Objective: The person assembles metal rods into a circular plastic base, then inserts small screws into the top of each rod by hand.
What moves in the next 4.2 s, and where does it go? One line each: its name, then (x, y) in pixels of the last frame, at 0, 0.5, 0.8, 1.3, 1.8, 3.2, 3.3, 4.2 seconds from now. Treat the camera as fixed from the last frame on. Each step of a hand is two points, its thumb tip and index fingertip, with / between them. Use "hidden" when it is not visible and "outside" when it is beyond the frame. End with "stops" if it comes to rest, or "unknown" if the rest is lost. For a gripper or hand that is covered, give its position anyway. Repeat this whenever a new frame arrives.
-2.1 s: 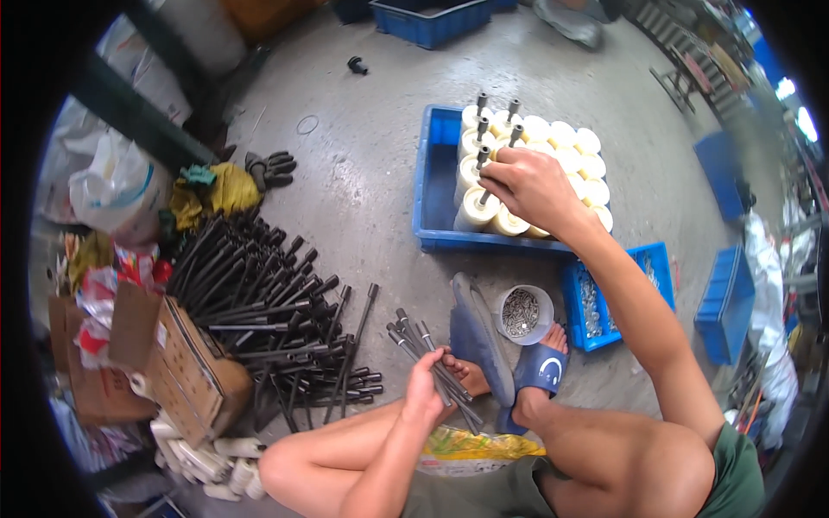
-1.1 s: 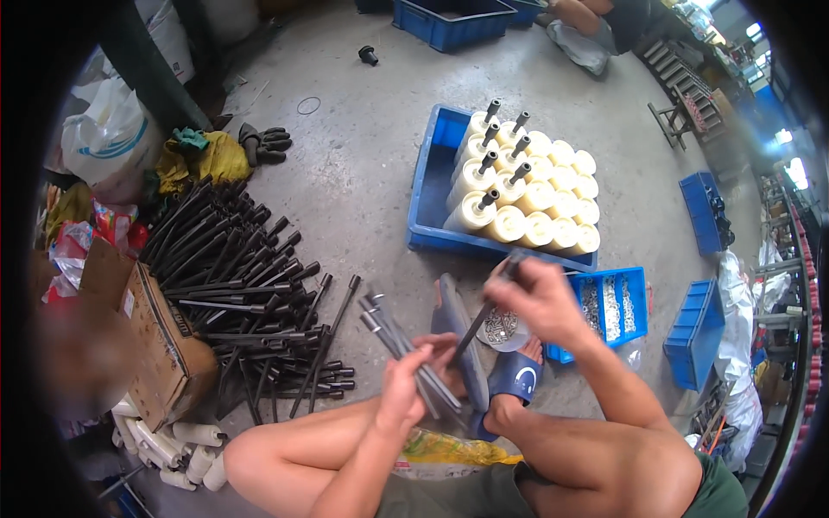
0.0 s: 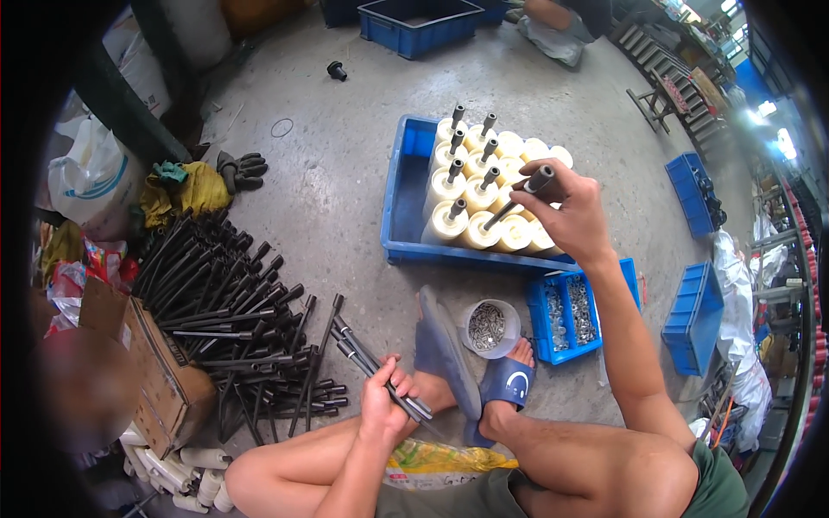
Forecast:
bundle of black metal rods: (382, 376) (377, 376) (374, 377) (375, 379) (379, 379) (385, 372) (388, 371) (394, 349)
black metal rod: (518, 198) (497, 206) (485, 199) (486, 189) (489, 202) (491, 211) (491, 213) (482, 213)
left hand: (390, 358)/(394, 358) (386, 361)/(390, 359) (382, 360)/(386, 360) (381, 360)/(386, 360) (386, 361)/(391, 361) (398, 360)/(402, 362) (400, 361)/(405, 361) (390, 350)/(422, 361)
right hand: (515, 196)/(522, 174) (490, 218)/(504, 196) (482, 211)/(498, 190) (483, 198)/(503, 183) (488, 209)/(488, 182) (491, 196)/(514, 190) (495, 201)/(510, 197) (482, 216)/(496, 203)

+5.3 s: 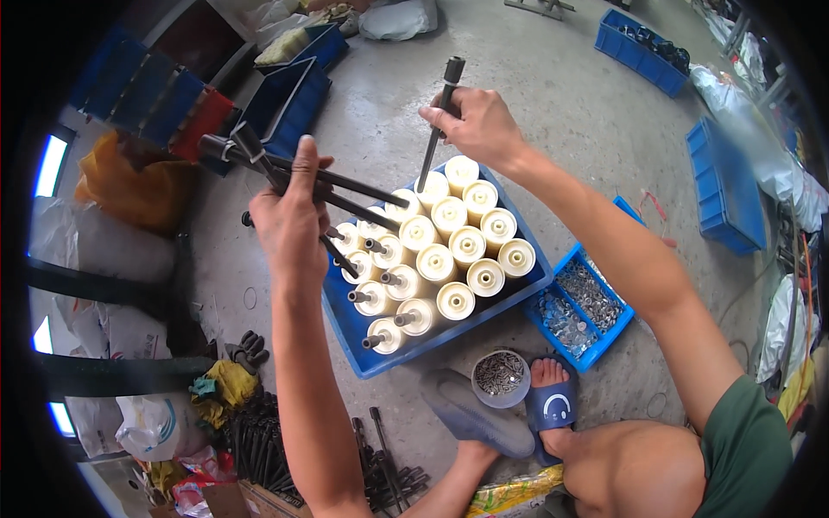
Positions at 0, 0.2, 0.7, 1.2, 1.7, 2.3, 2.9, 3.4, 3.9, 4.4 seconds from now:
bundle of black metal rods: (295, 184) (282, 179) (283, 200) (296, 188) (309, 178) (328, 181) (353, 177) (348, 178) (346, 181) (338, 192)
black metal rod: (439, 124) (435, 128) (409, 143) (407, 145) (408, 154) (417, 159) (423, 158) (424, 155) (427, 157) (420, 172)
left hand: (310, 142)/(326, 164) (290, 140)/(308, 154) (297, 175)/(311, 184) (327, 172)/(329, 191) (342, 165)/(342, 181) (355, 169)/(354, 193) (374, 173)/(360, 204) (368, 173)/(357, 203) (374, 177)/(361, 208) (370, 177)/(363, 198)
right hand: (423, 111)/(441, 123) (417, 122)/(445, 127) (398, 153)/(414, 134) (406, 159)/(411, 142) (413, 170)/(414, 154) (408, 165)/(404, 137) (402, 145)/(407, 134) (410, 158)/(405, 131) (404, 156)/(416, 136) (409, 168)/(419, 150)

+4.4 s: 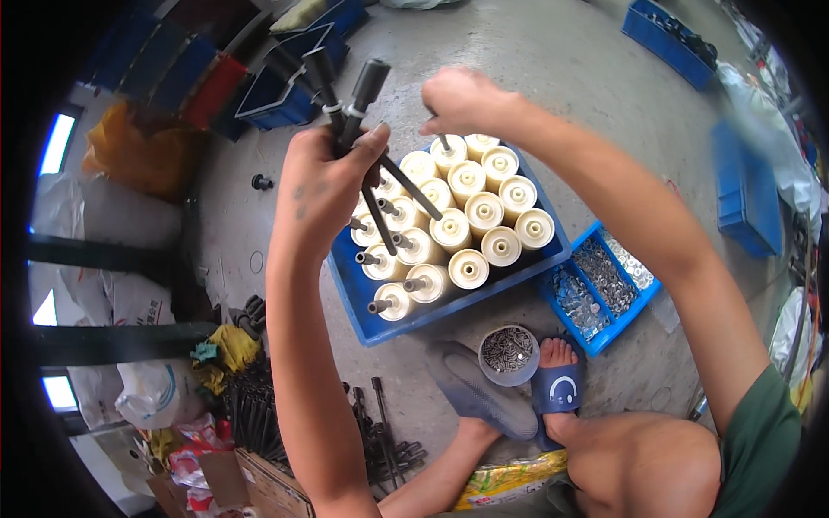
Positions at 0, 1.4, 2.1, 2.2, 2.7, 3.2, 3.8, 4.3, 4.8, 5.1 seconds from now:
bundle of black metal rods: (352, 142) (337, 122) hidden hidden hidden hidden hidden hidden hidden hidden
black metal rod: hidden (465, 105) (456, 131) (456, 134) (450, 136) (454, 134) (452, 138) (455, 146) (458, 154) (460, 158)
black metal rod: hidden hidden (385, 125) (384, 125) (391, 119) (396, 130) (395, 129) (395, 137) (404, 144) (403, 145)
black metal rod: hidden hidden (352, 133) (352, 131) (366, 126) (364, 131) (358, 119) (360, 128) (358, 149) (360, 156)
left hand: (388, 127)/(379, 151) (358, 91)/(360, 115) (379, 108)/(363, 107) (379, 99)/(362, 109) (393, 95)/(364, 85) (379, 104)/(353, 62) (380, 87)/(358, 68) (387, 99)/(362, 92) (399, 122)/(377, 123) (400, 131)/(378, 125)
right hand: (429, 128)/(441, 111) (442, 86)/(448, 79) (449, 128)/(432, 69) (447, 130)/(427, 79) (436, 121)/(433, 93) (435, 114)/(445, 90) (436, 121)/(435, 98) (442, 134)/(441, 111) (461, 147)/(458, 135) (454, 162)/(457, 140)

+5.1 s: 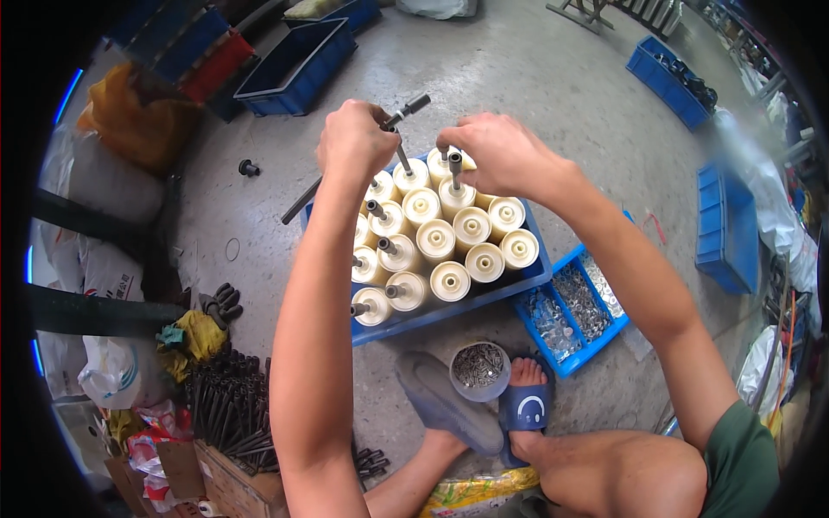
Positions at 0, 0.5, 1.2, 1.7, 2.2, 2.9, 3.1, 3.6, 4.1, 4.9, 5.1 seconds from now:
black metal rod: (399, 150) (397, 154) (409, 164) hidden hidden hidden hidden hidden hidden hidden hidden
black metal rod: (355, 155) (352, 156) (362, 164) (383, 108) (388, 142) (382, 165) (397, 169) (427, 172) (422, 167) (425, 164) (426, 160)
left hand: (399, 136)/(377, 127) (398, 131)/(376, 127) (419, 148)/(383, 147) (392, 79)/(404, 72) (397, 127)/(406, 118) (399, 174)/(410, 156) (362, 176)/(355, 147) outside/(203, 488) outside outside outside
right hand: (449, 173)/(454, 152) (443, 173)/(456, 154) (441, 148)/(452, 135) (440, 129)/(442, 121) (415, 109)/(408, 88) (381, 163)/(367, 149) (373, 152)/(375, 136) (418, 155)/(420, 138) (406, 161)/(397, 144) (402, 169)/(412, 144) (404, 157)/(412, 127)

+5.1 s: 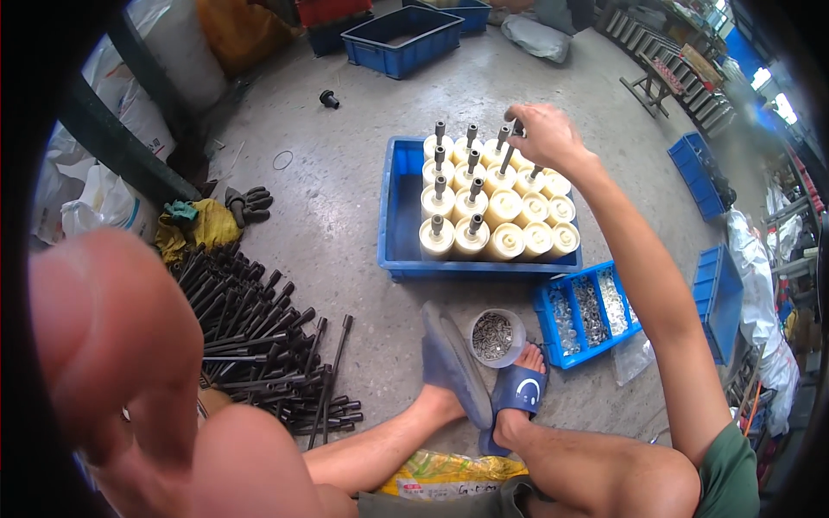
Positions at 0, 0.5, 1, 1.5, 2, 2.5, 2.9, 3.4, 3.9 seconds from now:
black metal rod: (510, 148) (508, 152) (509, 154) (496, 164) stops
left hand: (156, 444)/(279, 306) (144, 450)/(252, 320) (142, 465)/(246, 343) (113, 461)/(195, 338) (255, 350)/(244, 340) (235, 392)/(222, 359) (256, 426)/(239, 412) (274, 428)/(247, 416) (283, 465)/(275, 458)
right hand: (507, 134)/(519, 116) (508, 137)/(515, 121) (496, 145)/(509, 131) (499, 141)/(512, 131) (510, 257)/(514, 250) (508, 368)/(514, 369) stops

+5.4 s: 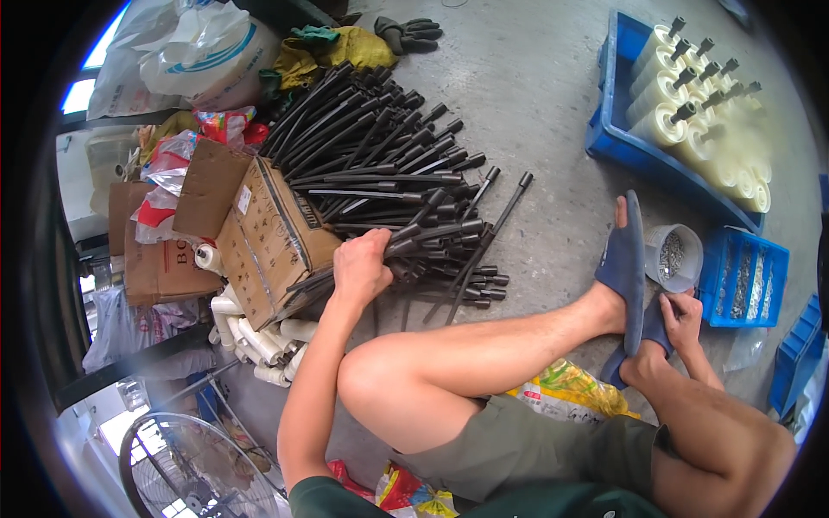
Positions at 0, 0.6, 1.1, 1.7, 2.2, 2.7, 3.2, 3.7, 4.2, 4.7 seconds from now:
bundle of black metal rods: (376, 256) (359, 211) (394, 192) (382, 212) (390, 212) (404, 209) (501, 243) (542, 217) (559, 209) (569, 202)
small bunch of black metal rods: hidden hidden (499, 220) (571, 218) (481, 253) (519, 251) (626, 192) (596, 222) (575, 206) (582, 201)
left hand: (385, 257)/(386, 245) (391, 209)/(375, 217) (391, 148)/(405, 156) (375, 165)/(389, 159) (381, 166)/(394, 161) (407, 165)/(421, 166) (504, 186)/(517, 200) (536, 200)/(542, 190) (546, 179)/(560, 171) (547, 197)/(553, 214)
right hand: (664, 299)/(667, 300) (516, 225)/(508, 211) (499, 207)/(497, 200) (616, 210)/(610, 192) (495, 253)/(493, 247) (558, 231)/(554, 222) (596, 226)/(619, 215) (576, 223)/(561, 197) (558, 247)/(562, 167) (560, 225)/(571, 174)

